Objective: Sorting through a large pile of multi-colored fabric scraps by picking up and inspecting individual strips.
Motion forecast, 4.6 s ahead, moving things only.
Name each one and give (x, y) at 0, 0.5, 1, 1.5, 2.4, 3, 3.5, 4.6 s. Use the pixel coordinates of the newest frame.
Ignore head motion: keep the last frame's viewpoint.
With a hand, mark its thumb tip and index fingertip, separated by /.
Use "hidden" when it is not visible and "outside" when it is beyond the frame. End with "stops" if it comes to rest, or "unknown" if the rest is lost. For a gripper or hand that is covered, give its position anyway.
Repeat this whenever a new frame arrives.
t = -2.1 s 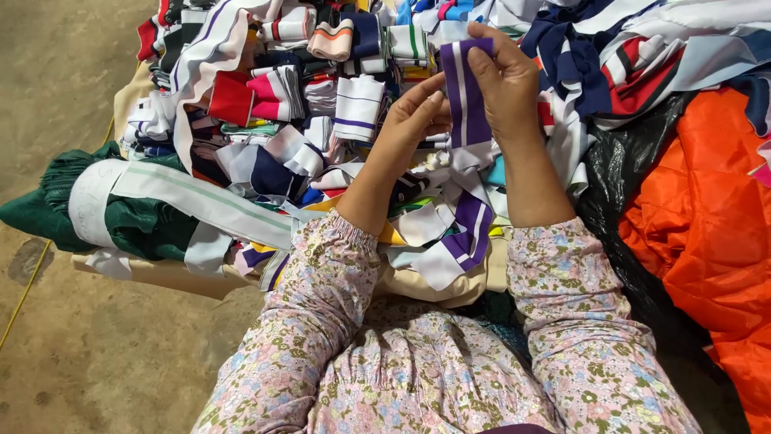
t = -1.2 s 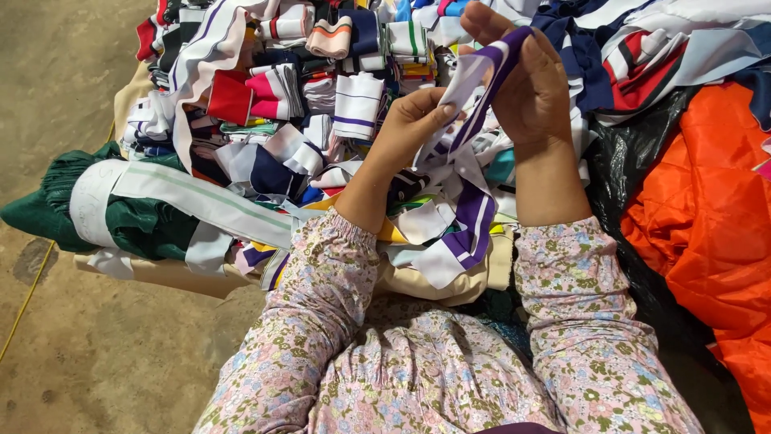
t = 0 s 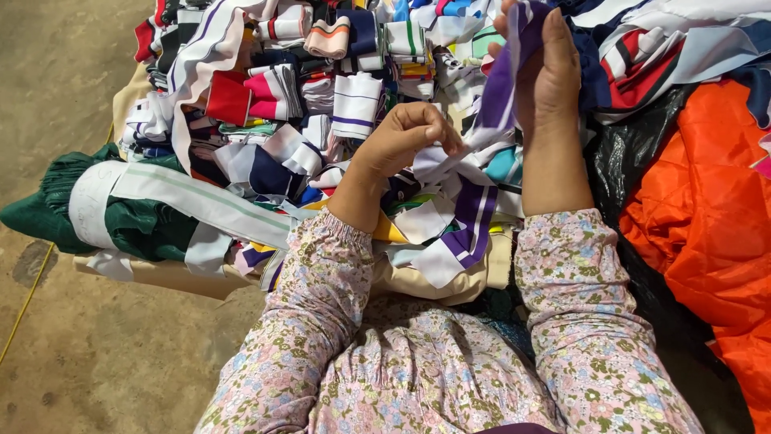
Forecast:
purple and white striped fabric strip: (482, 135) (466, 132) (470, 126) (453, 78) (446, 115) (488, 97) (463, 119) (434, 128)
left hand: (441, 132)/(437, 143) (451, 116)/(456, 113) (439, 144)/(450, 143) (350, 119)/(367, 127) (420, 87)/(418, 62) (439, 137)/(465, 129) (430, 101)/(436, 66) (421, 87)/(425, 77)
right hand: (554, 14)/(522, 1) (466, 57)/(458, 70) (576, 18)/(553, 7) (615, 24)/(587, 11) (450, 73)/(450, 78) (545, 34)/(534, 46) (464, 74)/(472, 91) (425, 111)/(421, 82)

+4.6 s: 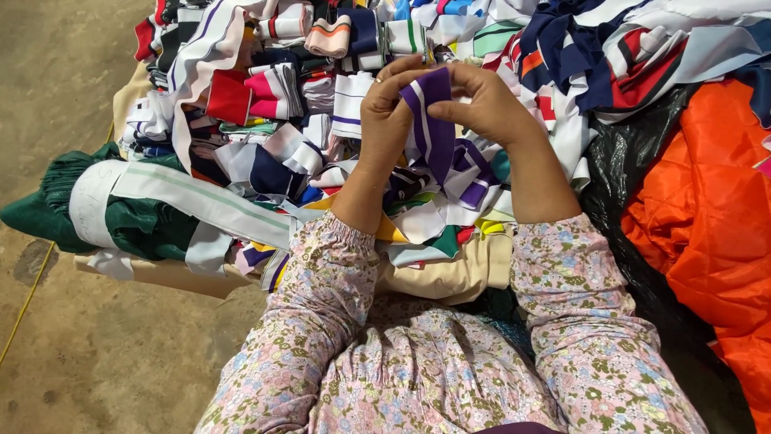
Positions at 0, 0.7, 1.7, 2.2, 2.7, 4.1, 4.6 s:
purple and white striped fabric strip: (436, 127) (480, 78) (438, 126) (480, 102) (490, 85) (486, 107) (471, 92)
left hand: (424, 86)/(428, 75) (434, 131)/(469, 142) (411, 80)/(426, 74) (473, 158)/(482, 165) (408, 128)/(406, 127) (481, 157)/(487, 166) (451, 109)/(466, 112)
right hand: (428, 109)/(423, 80) (551, 11)/outside (457, 64)/(448, 46) (502, 28)/(500, 31) (621, 10)/(619, 7) (532, 22)/(534, 48) (543, 20)/(540, 19)

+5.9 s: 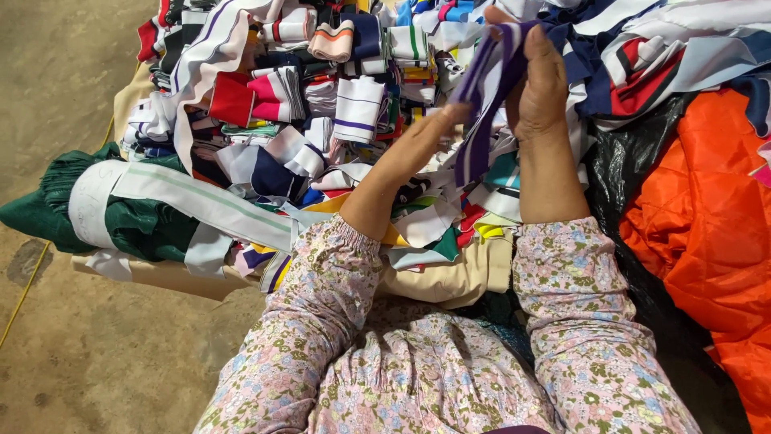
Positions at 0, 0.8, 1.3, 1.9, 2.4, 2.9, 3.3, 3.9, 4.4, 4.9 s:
purple and white striped fabric strip: (484, 96) (448, 127) (447, 131) (456, 113) (437, 129) (439, 129) (447, 129) (480, 93) (477, 110) (477, 134)
left hand: (449, 110)/(474, 110) (449, 106)/(461, 116) (451, 119)/(454, 112) (439, 99)/(456, 87) (436, 99)/(447, 95) (437, 101)/(424, 60) (428, 110)/(408, 48) (459, 123)/(459, 87) (450, 116)/(449, 120) (467, 136)/(475, 112)
right hand: (535, 31)/(492, 20) (464, 68)/(427, 57) (447, 83)/(427, 58) (469, 59)/(454, 37) (449, 74)/(436, 65) (467, 72)/(459, 104) (460, 82)/(455, 86) (490, 43)/(492, 32) (511, 37)/(475, 55) (482, 53)/(473, 85)

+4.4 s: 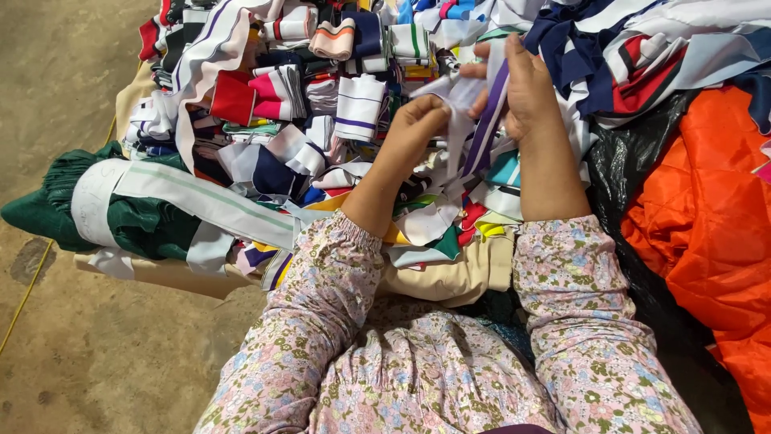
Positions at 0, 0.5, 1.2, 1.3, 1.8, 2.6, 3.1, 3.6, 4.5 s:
purple and white striped fabric strip: (478, 108) (479, 132) (459, 120) (449, 119) (435, 107) (459, 112) (450, 119) (480, 104) (459, 138)
left hand: (452, 114)/(450, 119) (468, 135)/(476, 110) (456, 113)/(458, 126) (438, 99)/(445, 112) (418, 87)/(422, 89) (435, 97)/(453, 96) (425, 87)/(436, 85) (464, 140)/(473, 147) (458, 116)/(449, 67)
right hand: (513, 35)/(477, 53) (483, 51)/(474, 83) (472, 66)/(463, 64) (466, 81)/(459, 60) (459, 125)/(432, 52) (463, 82)/(456, 81) (458, 110)/(441, 96) (518, 37)/(506, 34) (473, 64)/(462, 45)

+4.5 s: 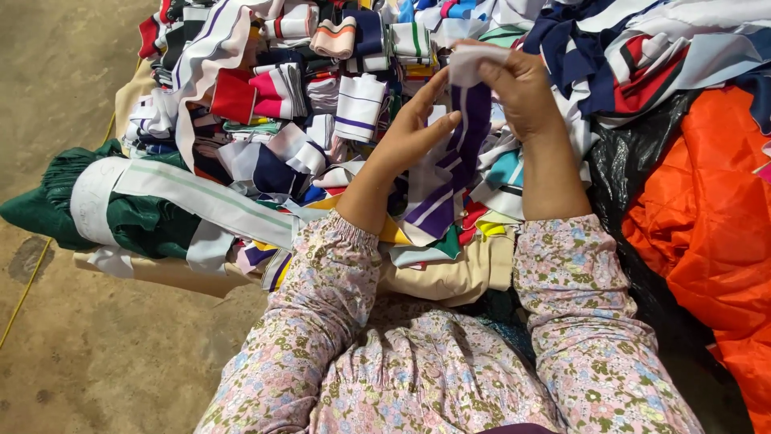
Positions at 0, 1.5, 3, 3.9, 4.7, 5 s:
purple and white striped fabric strip: (460, 139) (442, 146) (479, 123) (484, 122) (460, 129) (470, 124)
left hand: (459, 116)/(450, 67) (425, 82)/(425, 98) (476, 129)/(492, 121) (476, 129)/(475, 133) (472, 121)/(473, 112) (468, 112)/(447, 137)
right hand: (475, 64)/(463, 45) (436, 122)/(424, 97) (516, 40)/(497, 23) (560, 24)/(535, 5) (493, 50)/(491, 35) (505, 37)/(503, 20)

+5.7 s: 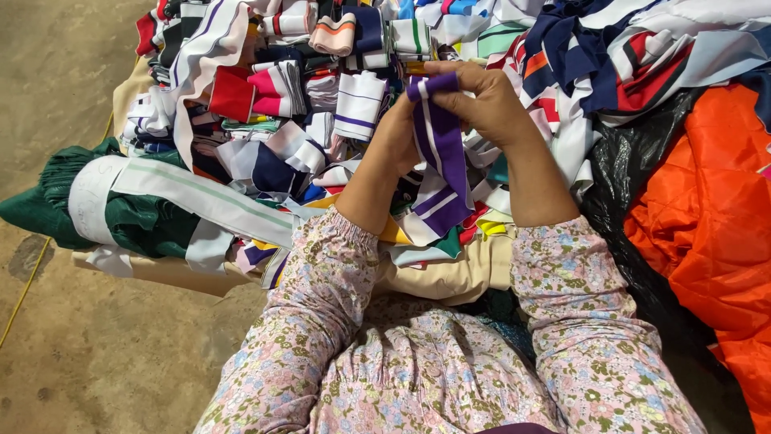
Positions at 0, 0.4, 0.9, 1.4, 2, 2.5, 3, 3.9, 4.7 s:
purple and white striped fabric strip: (443, 147) (443, 142) (457, 125) (487, 102) (481, 89) (494, 97) (469, 107) (445, 134) (463, 115)
left hand: (423, 78)/(451, 101) (420, 75)/(443, 73) (449, 95)/(453, 59) (456, 119)/(469, 80) (453, 105)/(458, 77) (477, 155)/(486, 155) (463, 105)/(481, 109) (427, 79)/(449, 86) (461, 109)/(470, 105)
right hand: (432, 95)/(426, 70) (453, 111)/(432, 77) (472, 50)/(467, 39) (562, 11)/outside (503, 41)/(498, 24) (522, 32)/(514, 17) (486, 43)/(482, 34) (457, 99)/(431, 82) (473, 54)/(467, 45)

